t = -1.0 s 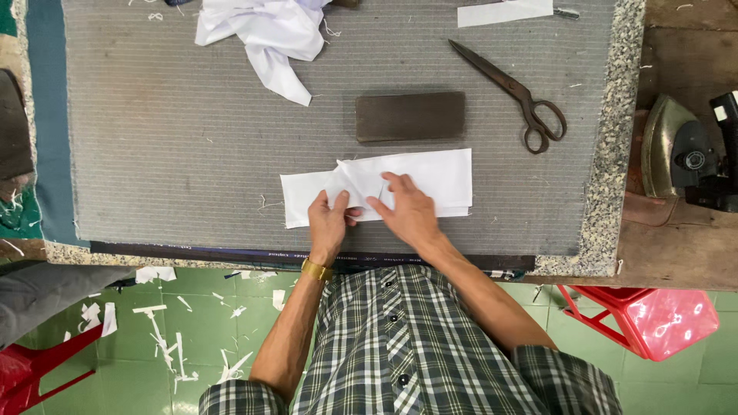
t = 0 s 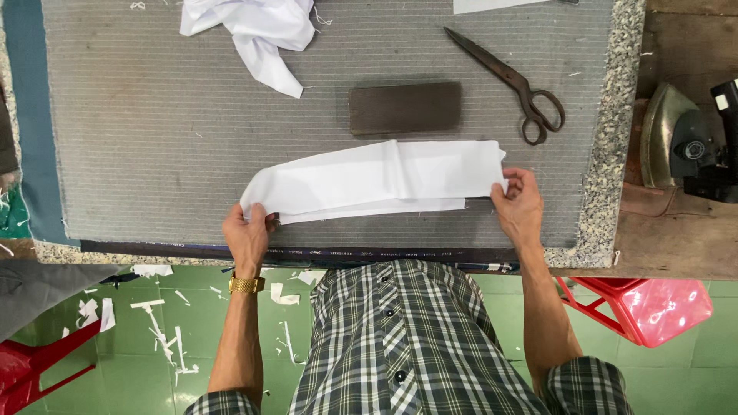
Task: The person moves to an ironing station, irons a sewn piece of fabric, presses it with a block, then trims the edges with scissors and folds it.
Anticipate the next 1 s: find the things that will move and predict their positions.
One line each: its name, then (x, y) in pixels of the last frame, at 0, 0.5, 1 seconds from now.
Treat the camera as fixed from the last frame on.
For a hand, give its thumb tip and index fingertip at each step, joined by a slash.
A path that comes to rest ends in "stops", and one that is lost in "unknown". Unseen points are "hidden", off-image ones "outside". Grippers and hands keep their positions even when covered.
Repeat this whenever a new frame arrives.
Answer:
long white fabric strip: (378, 173) (363, 186) (336, 190)
left hand: (261, 205)/(265, 207) (235, 215)/(237, 216) (233, 210)/(232, 211)
right hand: (496, 186)/(507, 173) (490, 198)/(500, 182) (410, 190)/(409, 168)

